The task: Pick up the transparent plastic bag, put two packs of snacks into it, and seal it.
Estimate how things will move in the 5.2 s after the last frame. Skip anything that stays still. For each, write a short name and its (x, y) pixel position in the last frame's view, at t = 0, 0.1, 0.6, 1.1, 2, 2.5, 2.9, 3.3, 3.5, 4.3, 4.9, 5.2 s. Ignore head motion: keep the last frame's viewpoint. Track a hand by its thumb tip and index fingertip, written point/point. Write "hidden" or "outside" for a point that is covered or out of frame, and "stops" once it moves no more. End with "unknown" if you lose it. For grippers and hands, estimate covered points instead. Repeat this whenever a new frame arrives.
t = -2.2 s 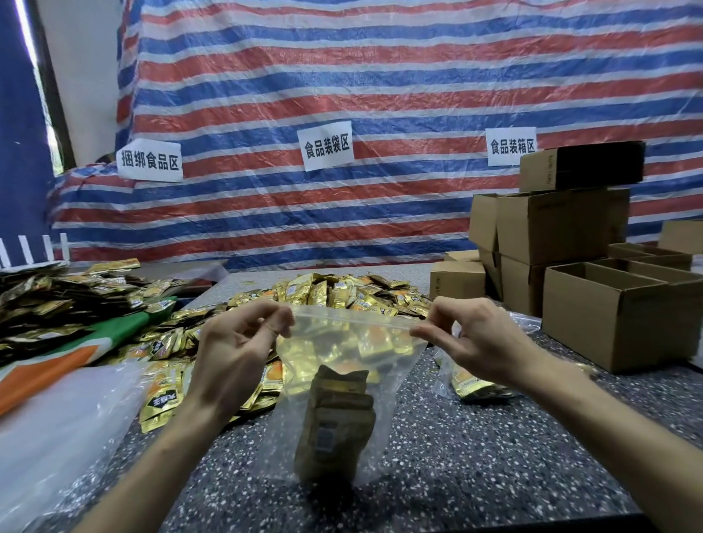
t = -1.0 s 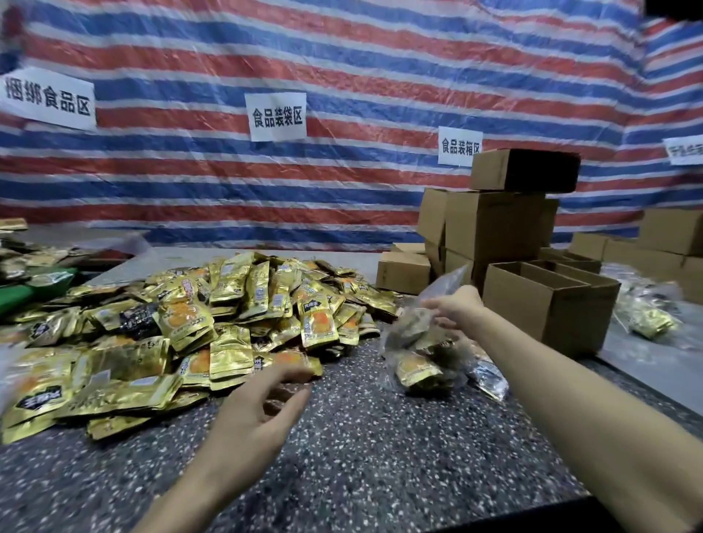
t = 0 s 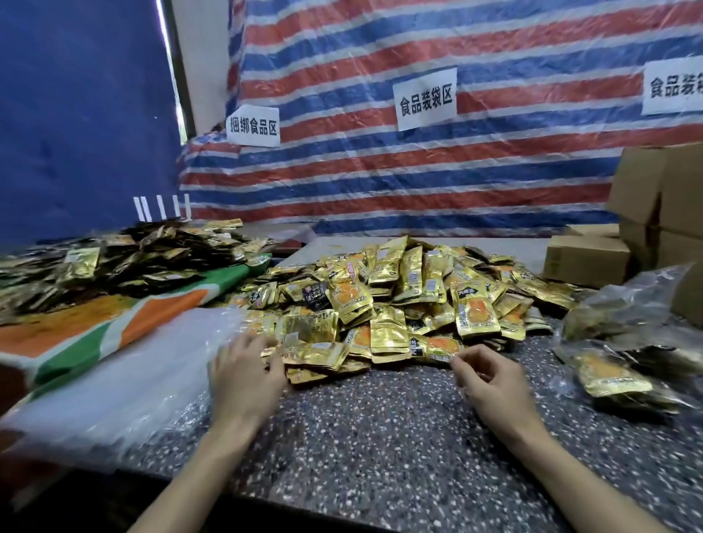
transparent zip bag: hidden hidden (137, 373) (367, 356) (399, 396) (411, 385) (397, 389) (390, 388) (394, 388) (393, 388) (401, 388) (392, 386)
gold and orange snack pack: (475, 311) (475, 311) (475, 311) (475, 311) (475, 311) (475, 311) (475, 311) (485, 307) (496, 300) (446, 292) (442, 361) (410, 367)
left hand: (277, 350)/(276, 335) (221, 368)/(202, 351) (174, 356)/(156, 371) (424, 369)/(419, 366) (453, 387)/(446, 422) (402, 383)/(400, 404) (407, 377)/(402, 401) (412, 365)/(405, 399) (415, 362)/(408, 398) (413, 359)/(408, 395) (415, 359)/(425, 393) (394, 289)/(404, 339)
right hand: (450, 360)/(448, 367) (448, 362)/(448, 371) (447, 366)/(448, 376) (468, 340)/(464, 378) (442, 383)/(450, 398) (473, 357)/(484, 385) (467, 313)/(495, 335) (491, 304)/(521, 297) (505, 298)/(530, 285) (476, 274)/(462, 290) (431, 328)/(449, 325) (420, 311)/(443, 304)

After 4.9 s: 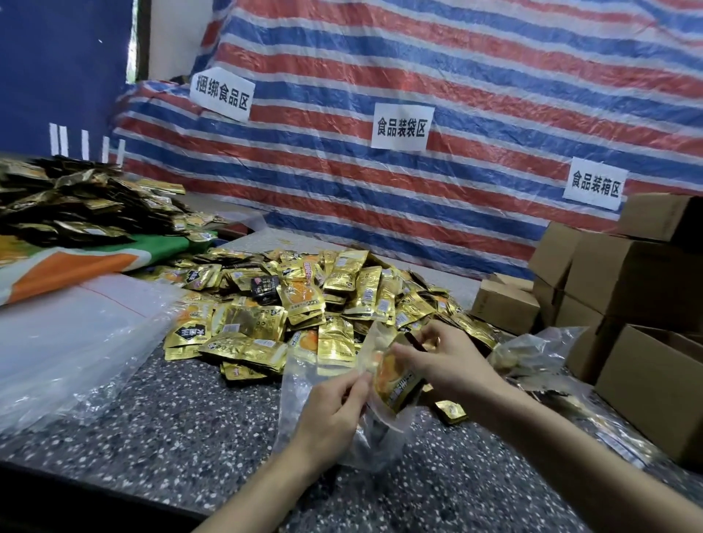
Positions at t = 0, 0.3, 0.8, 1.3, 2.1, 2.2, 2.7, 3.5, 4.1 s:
transparent zip bag: (351, 401) (356, 400) (377, 345) (368, 345) (374, 352) (375, 351) (391, 365) (369, 364) (355, 363)
gold and orange snack pack: (395, 379) (379, 383) (364, 397) (360, 392) (370, 392) (371, 391) (382, 402) (326, 427) (323, 423)
gold and orange snack pack: (445, 407) (445, 407) (445, 407) (445, 407) (478, 333) (499, 294) hidden (390, 378) (406, 380)
left hand: (370, 374)/(374, 409) (373, 303)/(377, 354) (366, 263)/(372, 309) (357, 272)/(364, 310) (367, 277)/(373, 315) (369, 280)/(377, 316) (396, 285)/(410, 327) (365, 270)/(377, 317) (317, 279)/(323, 282)
right hand: (391, 346)/(406, 345) (393, 329)/(408, 325) (439, 253)/(421, 274) (420, 409)/(469, 384) (483, 333)/(479, 332) (500, 307)/(492, 308) (461, 275)/(497, 237) (398, 323)/(405, 326) (432, 340)/(431, 329)

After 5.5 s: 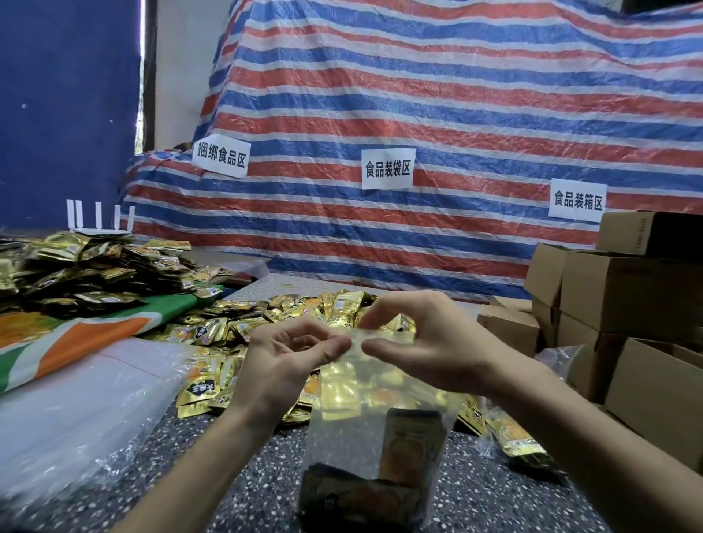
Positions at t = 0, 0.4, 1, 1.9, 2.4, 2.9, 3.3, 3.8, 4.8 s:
transparent zip bag: (376, 429) (363, 444) (366, 449) (400, 446) (416, 450) (443, 444) (454, 442) (475, 440) (590, 389)
gold and orange snack pack: (360, 497) (359, 506) (356, 509) (365, 512) (369, 514) (375, 510) (376, 504) (380, 499) hidden
gold and orange snack pack: (411, 448) (409, 452) (409, 456) (413, 450) (417, 453) (424, 452) (427, 455) (426, 449) hidden
left hand: (348, 343)/(344, 348) (340, 342)/(338, 343) (338, 339)/(338, 355) (341, 343)/(349, 362) (345, 344)/(354, 362) (343, 337)/(350, 356) (340, 333)/(349, 357) (353, 343)/(360, 349) (407, 409)/(411, 391)
right hand: (358, 342)/(355, 326) (346, 342)/(344, 346) (335, 343)/(346, 351) (405, 358)/(409, 362) (450, 365)/(449, 367) (473, 369)/(468, 371) (482, 376)/(481, 379) (416, 466)/(412, 453) (487, 366)/(475, 387)

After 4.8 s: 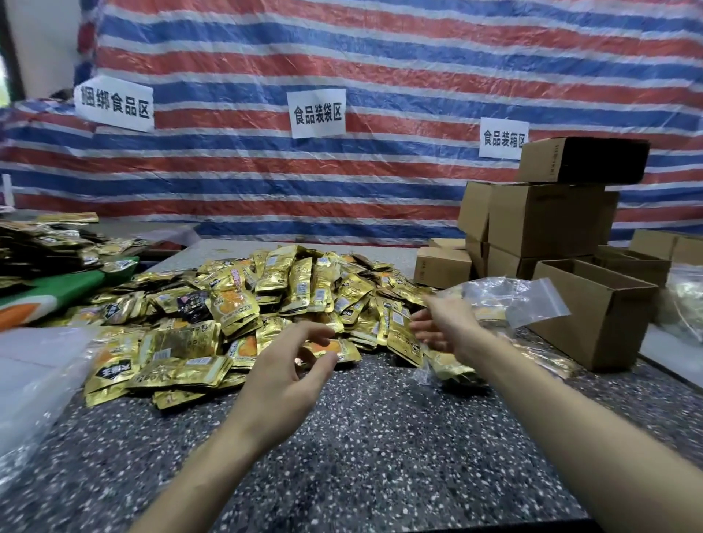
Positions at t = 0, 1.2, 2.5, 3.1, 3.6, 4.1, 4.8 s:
transparent zip bag: (505, 306) (464, 307) stops
transparent zip bag: hidden outside (292, 410) (286, 402) (285, 405) (290, 413) (290, 414)
gold snack pack: (401, 335) (401, 335) (401, 335) (401, 335) (402, 311) (340, 310) (320, 348)
left hand: (337, 352)/(340, 334) (2, 384)/outside (322, 386)/(316, 405) (296, 365)/(297, 388) (307, 371)/(302, 397) (314, 372)/(306, 398) (308, 368)/(313, 386)
right hand: (422, 301)/(412, 322) (332, 383)/(339, 417) (326, 398)/(331, 409) (377, 365)/(380, 366) (405, 328)/(413, 312) (385, 290)/(386, 276) (336, 310)/(336, 298)

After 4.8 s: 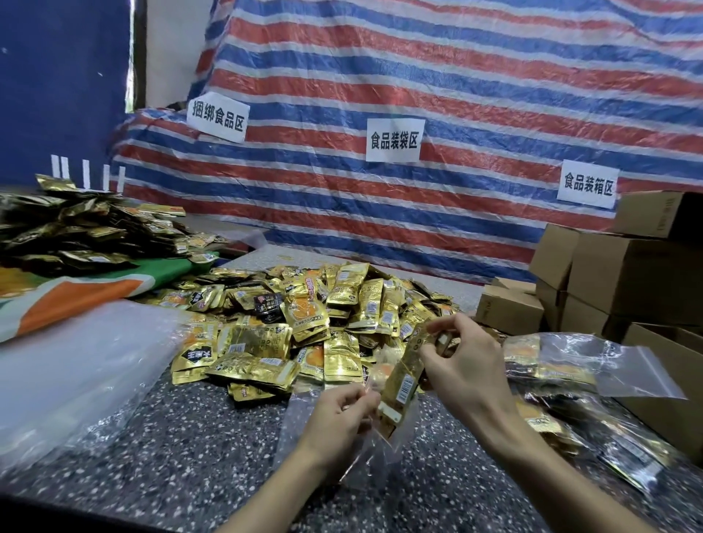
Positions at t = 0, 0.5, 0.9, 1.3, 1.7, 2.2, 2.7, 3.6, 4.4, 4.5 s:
transparent zip bag: (357, 437) (357, 438) (358, 429) (373, 401) (392, 370) (374, 374) (368, 379) (383, 409) (373, 400) (388, 400)
gold snack pack: (409, 376) (403, 350) (413, 363) (413, 373) (396, 393) (368, 402) (360, 411) (374, 454) (358, 444) (383, 465)
gold and orange snack pack: hidden hidden (466, 359) (466, 359) (466, 359) (466, 359) (449, 359) (443, 307) (407, 379) (407, 384)
left hand: (378, 393)/(385, 413) (382, 390)/(385, 410) (381, 383)/(383, 401) (385, 331)/(397, 357) (378, 281)/(380, 312) (356, 285)/(368, 313) (350, 284)/(363, 314) (391, 302)/(405, 323) (326, 290)/(337, 314) (322, 308)/(332, 315)
right hand: (421, 338)/(424, 326) (388, 351)/(411, 308) (373, 353)/(404, 315) (409, 325)/(396, 340) (472, 245)/(434, 263) (401, 382)/(422, 382) (430, 362)/(429, 362) (433, 290)/(443, 283) (429, 308)/(420, 314) (433, 309)/(422, 314)

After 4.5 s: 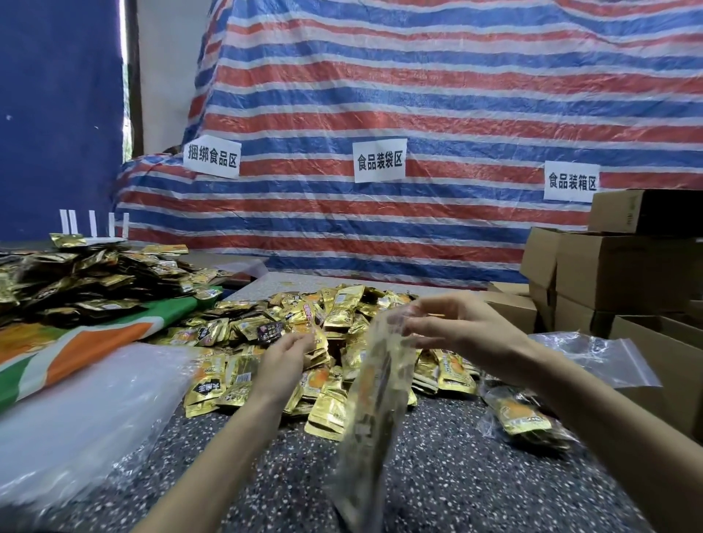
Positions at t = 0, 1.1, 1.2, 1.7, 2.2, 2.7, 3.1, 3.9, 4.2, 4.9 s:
transparent zip bag: (373, 412) (384, 379) (384, 379) (378, 392) (386, 403) (388, 406) (378, 415) (377, 420) (376, 417) (368, 411)
gold snack pack: (360, 467) (364, 424) (370, 427) (376, 442) (386, 454) (388, 458) (380, 457) (378, 460) (378, 463) (373, 464)
gold and orange snack pack: (376, 396) (370, 384) (375, 395) (366, 428) (378, 438) (379, 442) (374, 444) (373, 451) (370, 452) (367, 448)
left hand: (313, 334)/(324, 340) (346, 320)/(353, 316) (346, 317)/(354, 313) (338, 314)/(338, 312) (331, 321)/(334, 320) (345, 321)/(347, 321) (343, 322)/(349, 324) (348, 329)/(356, 337) (344, 328)/(352, 331) (301, 320)/(318, 323)
right hand: (406, 327)/(397, 332) (443, 323)/(430, 331) (444, 319)/(431, 325) (446, 334)/(437, 332) (457, 337)/(455, 323) (423, 324)/(415, 303) (349, 326)/(357, 328) (356, 333)/(362, 337) (389, 337)/(392, 341) (473, 351)/(478, 357)

